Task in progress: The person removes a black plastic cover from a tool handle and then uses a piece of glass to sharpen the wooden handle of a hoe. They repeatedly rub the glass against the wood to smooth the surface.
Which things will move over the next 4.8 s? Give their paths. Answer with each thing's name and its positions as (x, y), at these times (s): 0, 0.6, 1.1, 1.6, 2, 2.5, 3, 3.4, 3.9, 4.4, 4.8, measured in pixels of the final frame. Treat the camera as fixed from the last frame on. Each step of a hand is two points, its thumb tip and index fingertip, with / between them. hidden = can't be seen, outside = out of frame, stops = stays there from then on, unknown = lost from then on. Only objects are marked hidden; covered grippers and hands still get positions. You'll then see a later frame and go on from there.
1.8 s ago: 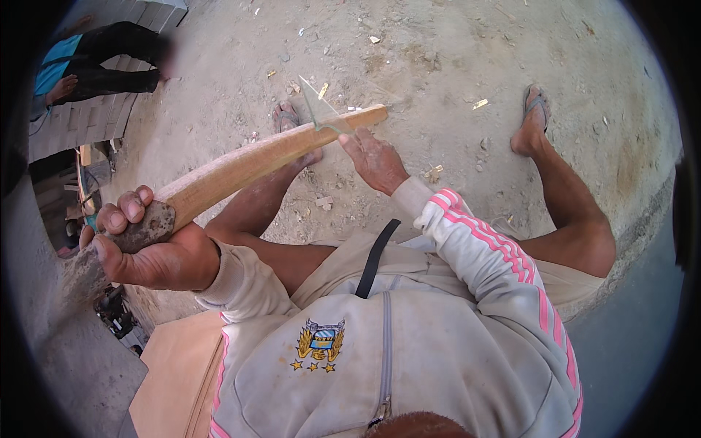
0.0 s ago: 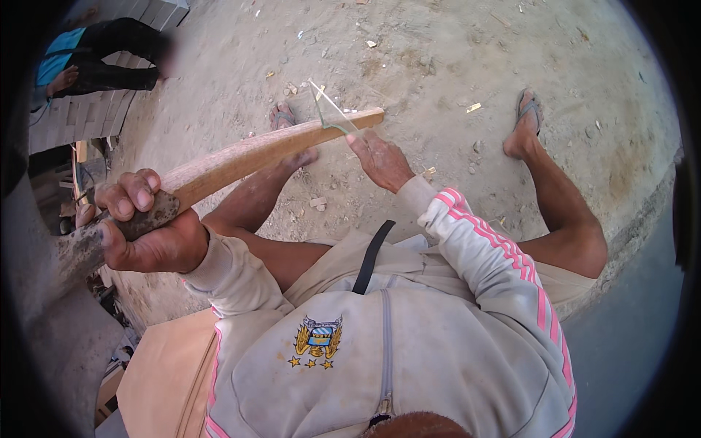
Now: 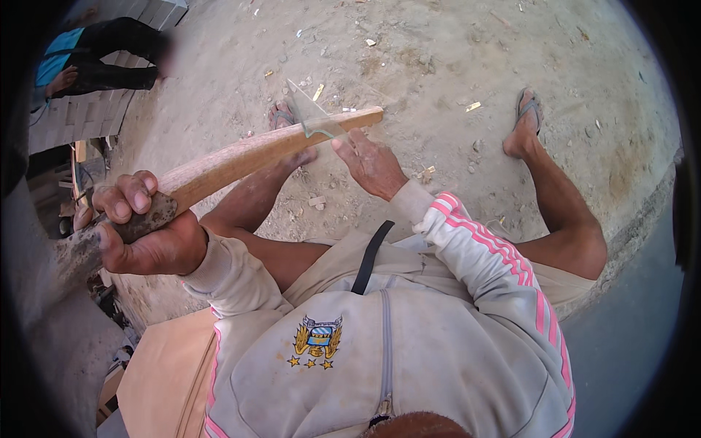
hoe with wooden handle: (222, 169) (180, 132) (266, 48) (259, 45) (258, 37) (266, 24) (226, 67) (209, 92) (218, 133) (222, 133) (230, 128)
long glass piece: (315, 118) (374, 108) (423, 87) (419, 94) (414, 99) (415, 104) (413, 99) (369, 93) (325, 108) (349, 113) (329, 110)
left hand: (102, 234)/(89, 214) (86, 136)/(88, 123) outside (213, 42)/(271, 25) (226, 32)/(262, 22) (277, 9)/(274, 9) (186, 46)/(203, 34) (200, 77)/(192, 71) (178, 147)/(177, 135) (176, 145)/(176, 130) (177, 139)/(177, 128)
right hand: (331, 148)/(350, 146) (385, 126)/(397, 130) (430, 79)/(413, 98) (430, 78)/(405, 91) (428, 79)/(402, 91) (433, 78)/(406, 89) (419, 78)/(397, 93) (370, 102)/(377, 110) (338, 132)/(354, 138) (353, 130)/(365, 137) (341, 130)/(353, 137)

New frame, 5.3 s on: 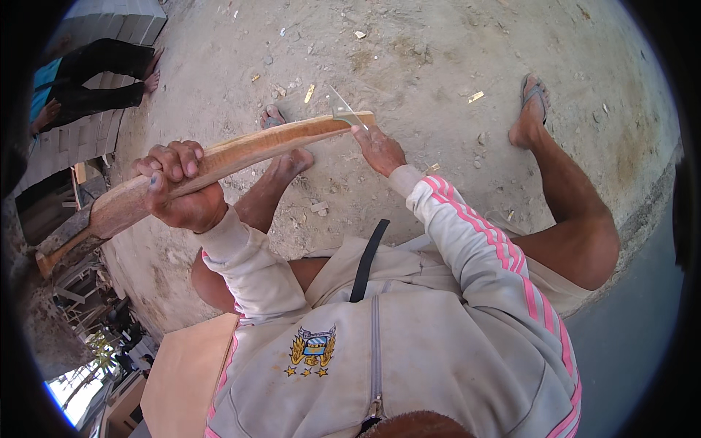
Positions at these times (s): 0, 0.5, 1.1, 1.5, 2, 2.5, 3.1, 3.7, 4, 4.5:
hoe with wooden handle: (208, 164) (202, 163) (203, 165) (201, 163) (200, 160) (192, 161) (188, 144) (224, 108) (287, 124) (289, 132)
long glass piece: (345, 113) (260, 149) (276, 131) (312, 117) (307, 123) (317, 122) (404, 157) (431, 184) (428, 189) (406, 171)
left hand: (157, 179)/(157, 172) (146, 166)/(154, 167) (144, 170)/(150, 168) (145, 167)/(150, 166) (137, 163)/(144, 167) (139, 156)/(151, 167) (142, 135)/(144, 145) (148, 95)/(146, 106) (139, 84)/(144, 92) (142, 87)/(147, 92)
right hand: (354, 131)/(364, 135) (300, 155)/(319, 143) (316, 147)/(333, 145) (328, 141)/(342, 138) (325, 146)/(341, 140) (329, 140)/(347, 140) (416, 103)/(387, 128) (430, 170)/(437, 174) (434, 194)/(446, 191) (422, 176)/(441, 180)

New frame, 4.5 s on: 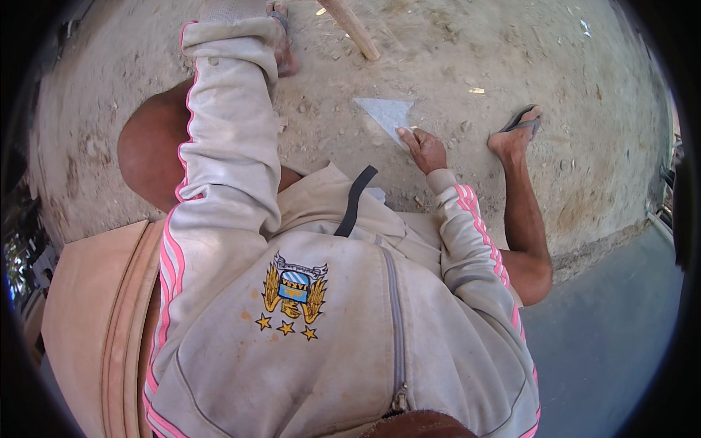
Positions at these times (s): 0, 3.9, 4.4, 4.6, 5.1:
hoe with wooden handle: (337, 11) hidden hidden hidden outside
long glass piece: (392, 120) (439, 134) stops
small glass shard: hidden hidden hidden (375, 138) (379, 88)
right hand: (401, 133)/(413, 146) (364, 138)/(367, 135) (367, 144)/(385, 138) (367, 145)/(382, 138) (381, 88)/(380, 88)

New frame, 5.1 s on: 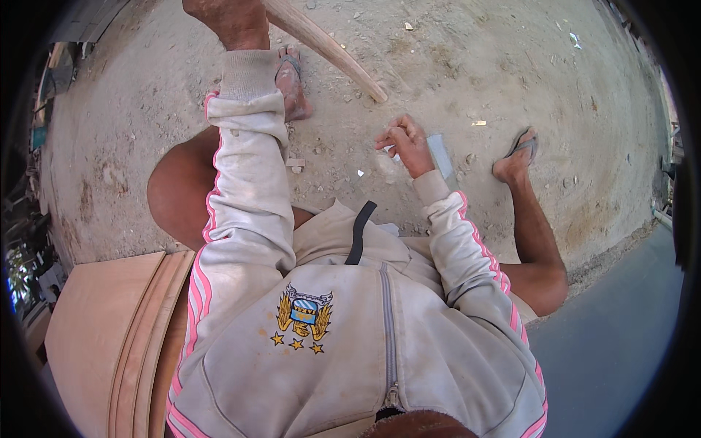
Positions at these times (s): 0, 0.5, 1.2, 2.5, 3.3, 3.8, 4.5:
hoe with wooden handle: (287, 19) (250, 23) (261, 13) (283, 21) (284, 22) (283, 26) (285, 28)
small glass shard: (388, 129) (371, 79) (367, 86) (376, 85) (365, 76) (342, 68) (347, 66)
left hand: outside outside outside outside (109, 60)/outside (101, 71)/outside (83, 114)/outside
right hand: (390, 130)/(389, 130) (368, 89)/(375, 84) (371, 90)/(365, 85) (376, 93)/(380, 93) (366, 85)/(369, 86) (353, 84)/(356, 84) (359, 83)/(360, 82)

